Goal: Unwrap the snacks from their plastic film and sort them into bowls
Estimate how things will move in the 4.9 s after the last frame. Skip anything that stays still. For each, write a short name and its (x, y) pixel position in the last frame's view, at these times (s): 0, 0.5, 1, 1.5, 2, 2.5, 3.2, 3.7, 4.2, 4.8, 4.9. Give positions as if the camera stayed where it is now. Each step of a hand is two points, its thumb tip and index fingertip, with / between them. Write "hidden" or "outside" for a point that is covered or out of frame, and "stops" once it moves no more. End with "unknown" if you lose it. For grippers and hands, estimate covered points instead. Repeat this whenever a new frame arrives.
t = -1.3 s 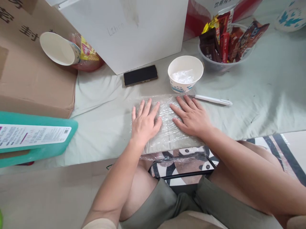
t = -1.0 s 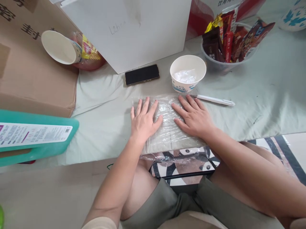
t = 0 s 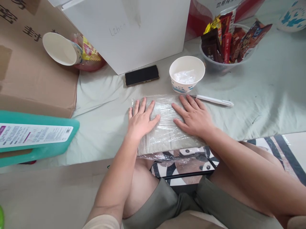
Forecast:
clear plastic film: (167, 126) (169, 126) (168, 127) (169, 128) (172, 118) (171, 118) (170, 112) (171, 111) (169, 111) (170, 117) (170, 121)
left hand: (158, 115)/(153, 101) (153, 125)/(154, 109) (154, 161)/(160, 156) (148, 152)/(155, 152) (144, 145)/(145, 136) (131, 123)/(134, 128) (138, 107)/(141, 110) (140, 105)/(142, 111) (148, 105)/(147, 98) (158, 110)/(157, 97) (155, 108)/(150, 96)
right hand: (174, 119)/(173, 104) (174, 119)/(172, 104) (192, 126)/(183, 114) (207, 164)/(191, 149) (202, 133)/(201, 136) (207, 106)/(201, 113) (203, 104)/(198, 102) (201, 104)/(205, 92) (186, 125)/(179, 113) (180, 131)/(180, 121) (183, 126)/(183, 121)

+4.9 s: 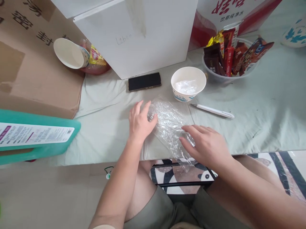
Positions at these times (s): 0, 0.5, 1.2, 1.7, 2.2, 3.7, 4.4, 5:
clear plastic film: (170, 129) (170, 137) (170, 131) (172, 129) (177, 130) (168, 122) (172, 119) (169, 124)
left hand: (155, 115)/(151, 103) (160, 127)/(162, 110) (160, 113)/(158, 113) (164, 115)/(165, 113) (158, 116)/(160, 115) (154, 109)/(152, 102) (165, 121)/(165, 118) (152, 116)/(153, 116)
right hand: (182, 135)/(183, 130) (176, 118)/(174, 105) (180, 116)/(183, 106) (183, 115)/(181, 113) (189, 111)/(187, 116) (179, 120)/(180, 105) (178, 118)/(181, 119) (187, 116)/(184, 118)

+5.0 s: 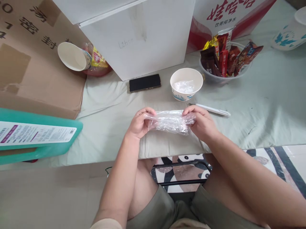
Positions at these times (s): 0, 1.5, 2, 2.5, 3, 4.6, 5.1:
clear plastic film: (169, 122) (173, 118) (174, 120) (170, 85) (192, 83) hidden hidden
clear plastic film: (97, 58) (97, 58) (97, 58) (97, 58) (97, 58) (96, 61) (91, 60)
yellow snack packets: (99, 59) (99, 59) (99, 59) (99, 59) (99, 59) (95, 62) (89, 60)
left hand: (153, 114)/(154, 114) (172, 118)/(171, 115) (172, 116)/(170, 117) (170, 89)/(166, 91) (189, 85)/(193, 84) (106, 114)/(105, 122) (111, 112)/(109, 120)
right hand: (186, 114)/(184, 116) (176, 117)/(176, 114) (176, 121)/(181, 123) (180, 120)/(178, 110) (177, 119)/(174, 115) (83, 59)/(90, 59) (94, 72)/(88, 58)

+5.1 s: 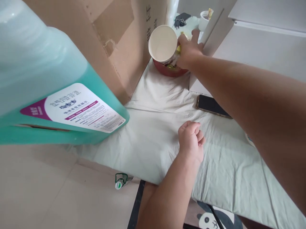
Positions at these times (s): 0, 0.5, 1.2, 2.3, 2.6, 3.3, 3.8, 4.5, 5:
clear plastic film: (180, 53) (250, 109) (278, 156) (273, 161) (279, 167) (282, 167) (287, 188) (284, 169) (278, 172)
yellow snack packets: (179, 52) (252, 113) (284, 165) (271, 165) (277, 171) (280, 172) (286, 189) (283, 168) (277, 172)
left hand: (201, 126)/(189, 133) (199, 125)/(187, 132) (299, 165)/(270, 153) (284, 169)/(263, 150) (295, 177)/(268, 153) (291, 186)/(258, 151) (295, 198)/(266, 151) (276, 165)/(262, 153) (278, 170)/(266, 168)
right hand: (174, 65)/(178, 50) (263, 141)/(274, 121) (296, 190)/(293, 171) (260, 182)/(257, 179) (274, 180)/(267, 178) (301, 180)/(293, 175) (294, 178)/(282, 165) (276, 185)/(276, 163) (280, 168)/(276, 166)

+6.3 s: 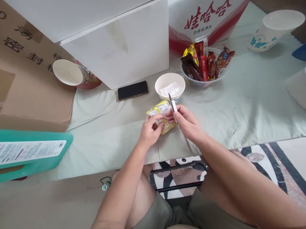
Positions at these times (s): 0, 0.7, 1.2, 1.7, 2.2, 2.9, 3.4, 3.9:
clear plastic film: (162, 116) (158, 114) (145, 111) (142, 112) (164, 120) (157, 123) (153, 123) (147, 129)
yellow snack packets: (162, 116) (158, 114) (145, 110) (142, 111) (164, 122) (160, 124) stops
white utility knife: (175, 111) (169, 117) (165, 121) (184, 115) (202, 114) stops
left hand: (163, 123)/(164, 118) (160, 121)/(161, 119) (145, 116)/(146, 115) (140, 115)/(140, 114) (159, 123)/(146, 109) (143, 122)/(142, 114) (136, 130)/(137, 132) (125, 128)/(127, 135)
right hand: (173, 112)/(169, 114) (170, 121)/(166, 116) (168, 124)/(163, 120) (187, 116)/(184, 114) (179, 125)/(170, 114) (179, 125)/(175, 123) (171, 131)/(170, 134) (167, 122)/(163, 123)

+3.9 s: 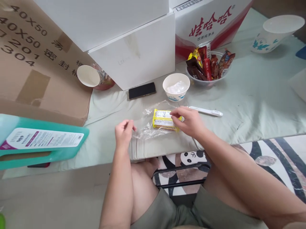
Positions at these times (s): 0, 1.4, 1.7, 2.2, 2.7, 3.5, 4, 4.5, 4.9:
clear plastic film: (154, 122) (171, 122) (174, 123) (177, 125) (153, 120) (165, 130) (161, 131) (158, 133) (169, 134)
yellow snack packets: (165, 120) (220, 92) (266, 54) (208, 60) stops
left hand: (135, 121)/(136, 128) (150, 114)/(147, 119) (152, 112)/(148, 118) (153, 111)/(149, 117) (131, 109)/(131, 111) (144, 117)/(141, 117) (136, 111)/(135, 115) (128, 112)/(127, 110) (164, 129)/(167, 123)
right hand: (172, 116)/(168, 117) (219, 95)/(218, 90) (256, 54)/(257, 53) (218, 71)/(222, 59) (183, 115)/(189, 101) (187, 130)/(175, 122) (191, 129)/(178, 123) (189, 133)/(178, 124) (186, 128)/(179, 115)

